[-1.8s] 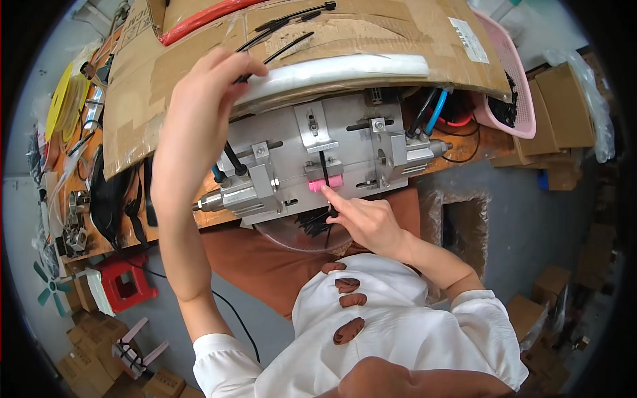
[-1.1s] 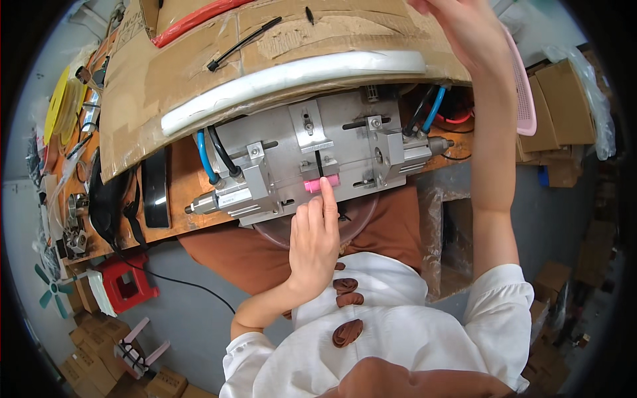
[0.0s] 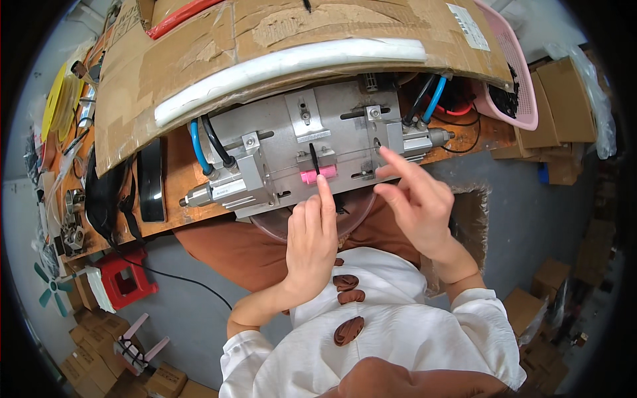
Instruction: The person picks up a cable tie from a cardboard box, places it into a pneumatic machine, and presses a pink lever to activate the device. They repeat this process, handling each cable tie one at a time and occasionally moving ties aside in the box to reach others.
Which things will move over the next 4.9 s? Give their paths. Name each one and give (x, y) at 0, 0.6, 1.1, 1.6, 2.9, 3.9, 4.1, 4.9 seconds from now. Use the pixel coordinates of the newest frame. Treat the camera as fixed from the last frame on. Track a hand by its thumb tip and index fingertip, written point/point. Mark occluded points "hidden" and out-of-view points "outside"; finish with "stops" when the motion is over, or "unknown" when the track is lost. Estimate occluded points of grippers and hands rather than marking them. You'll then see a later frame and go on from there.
black cable tie: hidden hidden hidden hidden (122, 60) (122, 60) (122, 60) (187, 30)
black cable tie: hidden hidden hidden hidden hidden (212, 25) (204, 35) (204, 35)
left hand: (321, 219)/(321, 177) (317, 211)/(310, 167) (252, 186)/(236, 138) outside outside (205, 71)/(212, 49) (197, 70)/(201, 51) (169, 62)/(168, 51)
right hand: (374, 187)/(381, 148) outside (419, 24)/(419, 22) outside outside outside outside (278, 11)/(273, 6)

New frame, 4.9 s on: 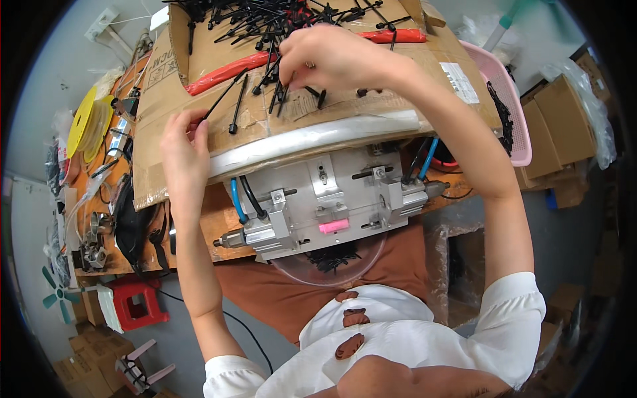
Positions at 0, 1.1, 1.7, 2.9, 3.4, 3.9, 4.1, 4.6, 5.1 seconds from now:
black cable tie: (221, 98) (329, 214) (329, 224) hidden hidden hidden hidden hidden hidden
black cable tie: (238, 103) (238, 103) (238, 103) (329, 215) (329, 212) (333, 226) (333, 226) hidden hidden
black cable tie: hidden hidden hidden hidden hidden (245, 83) (210, 119) (329, 214) (332, 225)
black cable tie: hidden hidden hidden hidden hidden hidden hidden (416, 79) (340, 224)
left hand: (203, 121)/(202, 110) (339, 256)/(334, 224) (326, 250)/(327, 208) (330, 267)/(333, 226) (322, 260)/(328, 220) (230, 122)/(233, 110) (219, 158)/(208, 111) (337, 259)/(333, 225) (321, 266)/(311, 229)
right hand: (296, 84)/(292, 80) (452, 21)/(418, 8) (372, 244)/(374, 221) (368, 43)/(359, 33) (385, 77)/(383, 65) (319, 70)/(314, 69) (319, 38)/(312, 33) (422, 61)/(405, 55) (347, 263)/(347, 233)

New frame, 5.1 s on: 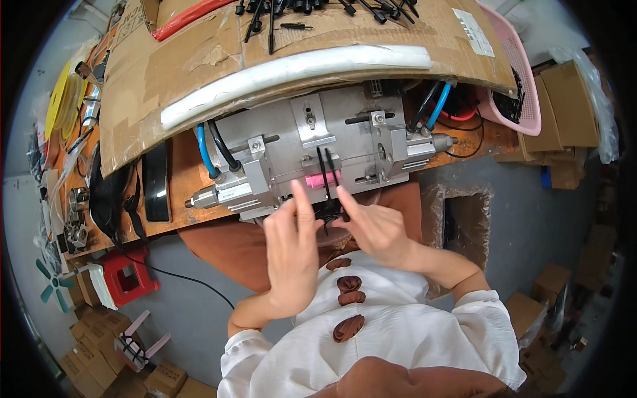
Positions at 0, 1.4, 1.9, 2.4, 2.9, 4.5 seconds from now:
black cable tie: hidden outside (317, 165) (322, 164) hidden hidden
black cable tie: hidden hidden (422, 32) (396, 164) (322, 172) hidden
left hand: (311, 225)/(299, 181) (140, 12)/outside (322, 222)/(322, 179) (319, 219)/(323, 173) (257, 25)/(275, 9) (305, 234)/(294, 190)
right hand: (340, 221)/(342, 187) outside (429, 69)/(423, 49) (382, 187)/(387, 164) (329, 215)/(323, 178) (336, 214)/(327, 183)

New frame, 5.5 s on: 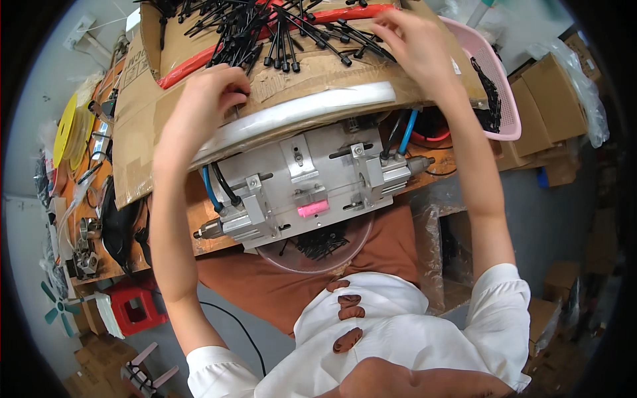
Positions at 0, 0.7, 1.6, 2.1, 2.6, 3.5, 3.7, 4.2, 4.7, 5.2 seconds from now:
black cable tie: (239, 99) (264, 183) (315, 214) hidden hidden hidden hidden hidden hidden hidden
black cable tie: hidden hidden (324, 201) (310, 204) hidden hidden hidden hidden hidden hidden
black cable tie: hidden hidden hidden (253, 115) (312, 198) (308, 196) (317, 218) hidden hidden hidden
black cable tie: hidden hidden hidden hidden hidden (407, 51) (343, 226) (311, 199) hidden hidden
black cable tie: hidden hidden hidden hidden hidden hidden hidden (241, 106) (252, 170) (312, 193)
left hand: (238, 97)/(242, 87) (289, 231)/(275, 191) (252, 109)/(247, 85) (269, 120)/(253, 110) (316, 251)/(316, 211) (306, 244)/(311, 199) (253, 127)/(266, 95) (239, 113)/(245, 98) (279, 221)/(262, 175) (316, 246)/(315, 203)
right hand: (370, 34)/(373, 25) (383, 28)/(364, 20) (336, 243)/(328, 209) (333, 227)/(317, 197) (307, 20)/(308, 20) (407, 93)/(403, 56) (350, 235)/(341, 209) (325, 240)/(314, 208) (297, 25)/(303, 17) outside

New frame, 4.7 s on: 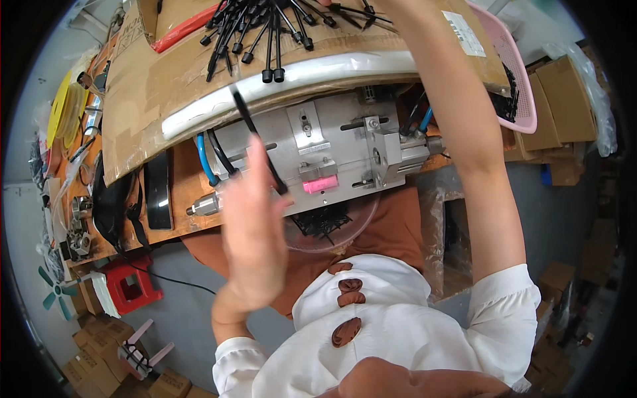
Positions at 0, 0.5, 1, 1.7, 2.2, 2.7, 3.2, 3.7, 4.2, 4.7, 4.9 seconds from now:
black cable tie: (256, 136) (320, 166) hidden hidden hidden hidden hidden hidden hidden hidden hidden
black cable tie: hidden hidden (331, 181) (324, 196) hidden hidden hidden hidden hidden hidden hidden
black cable tie: (269, 50) (269, 50) (269, 50) (295, 170) (318, 169) hidden hidden hidden hidden hidden hidden
black cable tie: (278, 50) (278, 50) (278, 50) (278, 50) (278, 50) (295, 55) (294, 172) (313, 171) hidden hidden hidden
black cable tie: hidden hidden hidden hidden hidden (325, 180) (320, 193) hidden hidden hidden hidden
black cable tie: hidden hidden hidden hidden hidden hidden hidden (394, 50) (316, 177) hidden hidden
black cable tie: hidden hidden hidden (257, 38) (257, 38) (257, 38) (257, 38) (257, 38) (256, 44) (315, 173) (318, 169)
left hand: (283, 196)/(267, 143) (320, 224)/(323, 178) (261, 89)/(268, 57) (297, 229)/(299, 188) (321, 228)/(323, 182) (293, 102)/(303, 49) (304, 230)/(306, 188) (320, 223)/(320, 181) (244, 70)/(248, 59) (320, 227)/(321, 188) (322, 223)/(325, 182)

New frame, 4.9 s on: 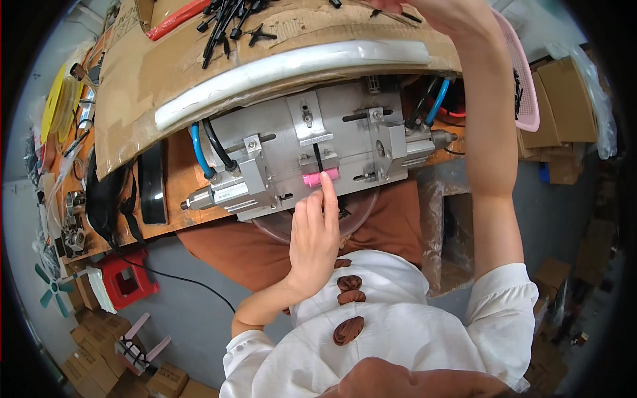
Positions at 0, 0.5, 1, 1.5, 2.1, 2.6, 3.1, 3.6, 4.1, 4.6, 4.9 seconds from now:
black cable tie: (318, 162) (325, 177) hidden hidden hidden hidden hidden hidden hidden hidden hidden
black cable tie: hidden hidden hidden hidden hidden hidden (263, 28) (215, 41) (311, 161) (316, 161) (319, 161)
black cable tie: hidden hidden hidden hidden hidden hidden hidden hidden (455, 1) (488, 47) (371, 181)
small black plastic piece: (226, 48) (226, 48) (226, 48) (235, 52) (298, 35) (417, 1) hidden hidden hidden hidden hidden
left hand: (322, 218)/(325, 176) (229, 70)/(247, 42) (195, 62)/(204, 42) (220, 57)/(228, 43) (285, 42)/(286, 31) (335, 49)/(362, 16) (237, 42)/(245, 30) (200, 70)/(208, 58) (317, 216)/(313, 176) (321, 215)/(320, 172) (319, 222)/(317, 176)
right hand: outside (347, 216)/(344, 187) (283, 41)/(279, 28) (314, 2)/outside outside (424, 5)/(415, 2) (505, 34)/(503, 24) outside (489, 19)/outside (522, 111)/(501, 69) (368, 202)/(375, 165)

